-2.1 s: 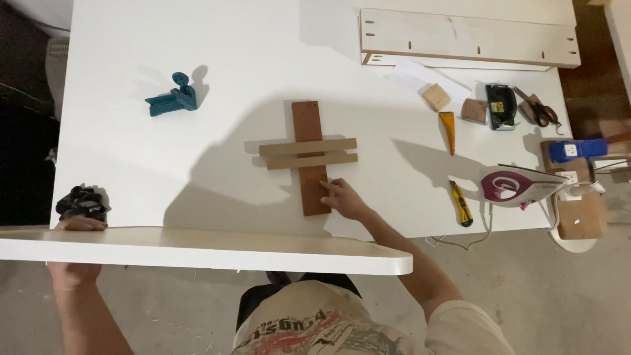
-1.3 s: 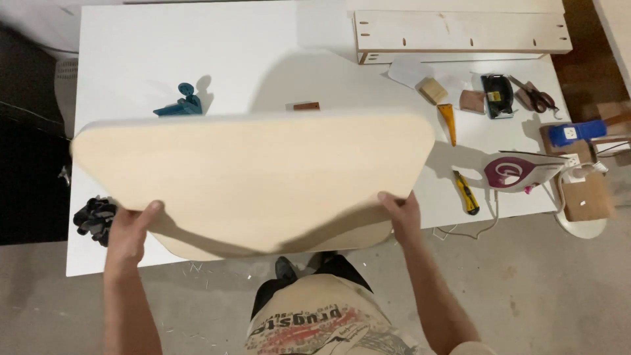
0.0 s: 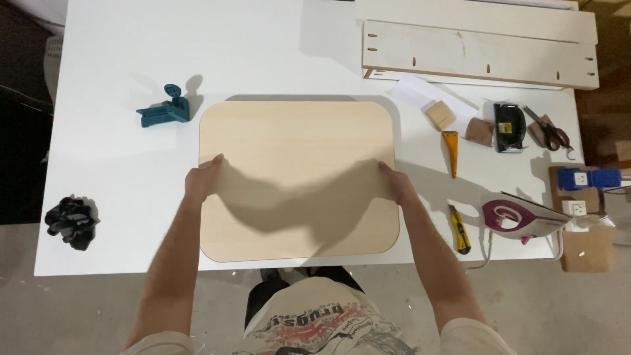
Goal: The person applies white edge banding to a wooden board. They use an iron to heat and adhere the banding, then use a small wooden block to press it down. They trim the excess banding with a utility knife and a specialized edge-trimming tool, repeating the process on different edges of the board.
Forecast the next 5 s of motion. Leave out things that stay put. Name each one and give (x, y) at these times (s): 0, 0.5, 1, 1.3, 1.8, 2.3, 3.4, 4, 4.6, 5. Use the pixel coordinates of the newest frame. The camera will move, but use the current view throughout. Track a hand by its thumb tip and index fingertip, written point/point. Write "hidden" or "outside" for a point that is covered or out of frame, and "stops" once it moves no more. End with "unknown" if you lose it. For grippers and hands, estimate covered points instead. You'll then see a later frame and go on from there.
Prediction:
rounded light wooden board: (299, 179) (288, 177) (285, 172) stops
orange edge-trimming scraper: (451, 150) (451, 150) (452, 144) (445, 151) (407, 205) (401, 206) (403, 201) (401, 195) (401, 188) (400, 182)
left hand: (221, 156)/(203, 176) (205, 177)/(182, 182) (320, 198)/(315, 182) (338, 163)/(324, 142) stops
right hand: (379, 163)/(385, 176) (407, 193)/(412, 200) (446, 151)/(466, 150) (443, 157)/(450, 156) (407, 212)/(409, 202) (402, 213)/(403, 201) (403, 206)/(403, 196) (402, 201)/(402, 189) (403, 194)/(401, 183) (403, 188)/(400, 178)

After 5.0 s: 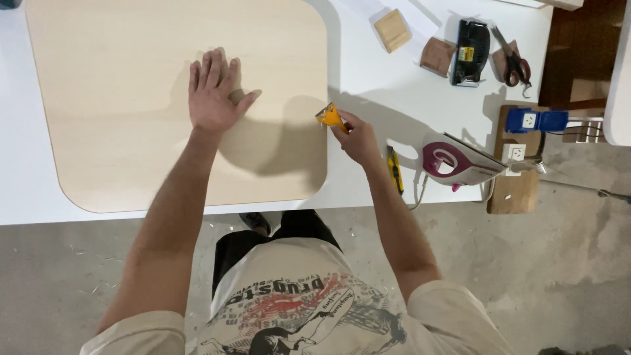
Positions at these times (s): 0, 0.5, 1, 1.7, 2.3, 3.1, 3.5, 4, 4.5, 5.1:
orange edge-trimming scraper: (333, 118) (334, 110) (333, 99) (337, 86) (337, 74) (337, 58) (337, 50) (338, 42) (339, 36) (340, 27)
right hand: (336, 126)/(335, 113) (338, 119)/(335, 105) (338, 108)/(334, 93) (340, 93)/(343, 81) (339, 83)/(342, 69) (342, 65)/(342, 53) (342, 57)/(343, 45) (340, 51)/(342, 37) (340, 42)/(341, 27) (341, 33)/(341, 18)

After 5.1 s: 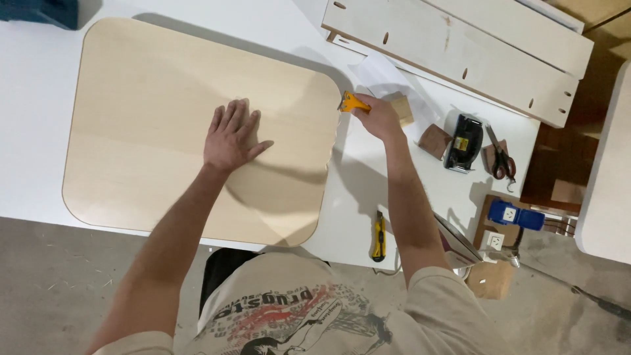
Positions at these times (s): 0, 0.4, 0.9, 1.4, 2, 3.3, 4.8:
orange edge-trimming scraper: (354, 104) (354, 104) (353, 101) (349, 94) (348, 80) (335, 70) (312, 67)
right hand: (353, 109)/(357, 96) (354, 111)/(357, 98) (352, 108)/(355, 94) (349, 101)/(349, 86) (347, 84)/(344, 70) (337, 74)/(329, 62) (314, 71)/(306, 59)

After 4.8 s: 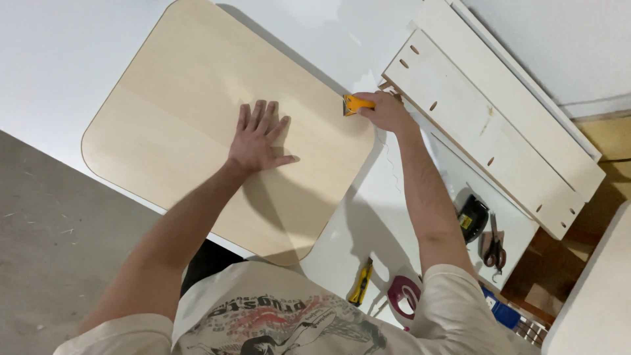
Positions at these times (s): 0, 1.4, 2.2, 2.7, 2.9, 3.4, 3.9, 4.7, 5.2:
orange edge-trimming scraper: (358, 105) (339, 90) (332, 78) (325, 74) (322, 72) (314, 65) (308, 58) (294, 46) (285, 41)
right hand: (359, 109)/(355, 96) (341, 95)/(337, 82) (335, 84)/(330, 71) (328, 79)/(322, 66) (324, 76)/(317, 63) (313, 70)/(308, 56) (307, 64)/(302, 52) (294, 53)/(289, 40) (285, 47)/(281, 34)

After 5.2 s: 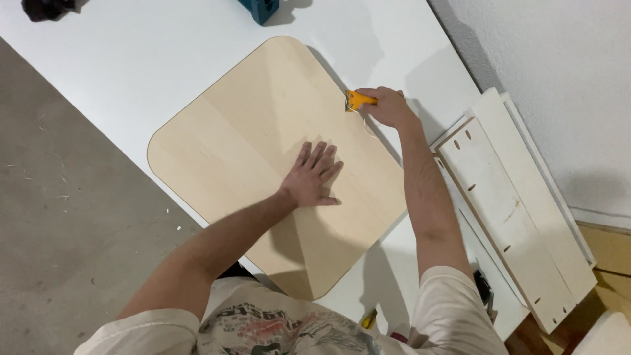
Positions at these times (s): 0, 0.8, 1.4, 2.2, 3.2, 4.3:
orange edge-trimming scraper: (361, 100) (351, 89) (343, 77) (334, 68) (320, 52) (308, 35)
right hand: (361, 106)/(358, 92) (350, 95)/(348, 82) (345, 81)/(341, 68) (333, 73)/(330, 60) (319, 58)/(317, 44) (314, 33)/(301, 29)

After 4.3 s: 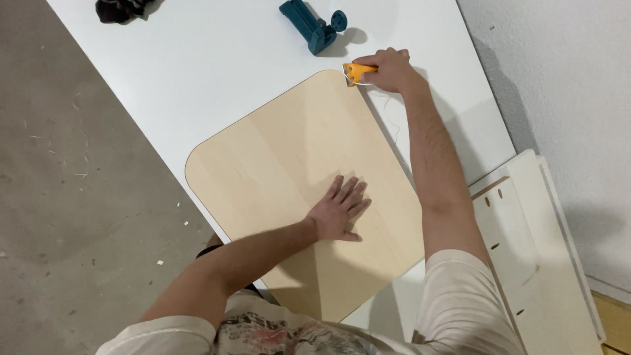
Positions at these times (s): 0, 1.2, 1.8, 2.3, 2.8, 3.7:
orange edge-trimming scraper: (360, 72) (344, 63) (338, 66) (332, 69) (331, 70) (414, 256)
right hand: (366, 72)/(353, 65) (348, 61)/(333, 57) (345, 60)/(329, 62) (337, 66)/(325, 65) (336, 66)/(323, 64) (413, 263)/(413, 247)

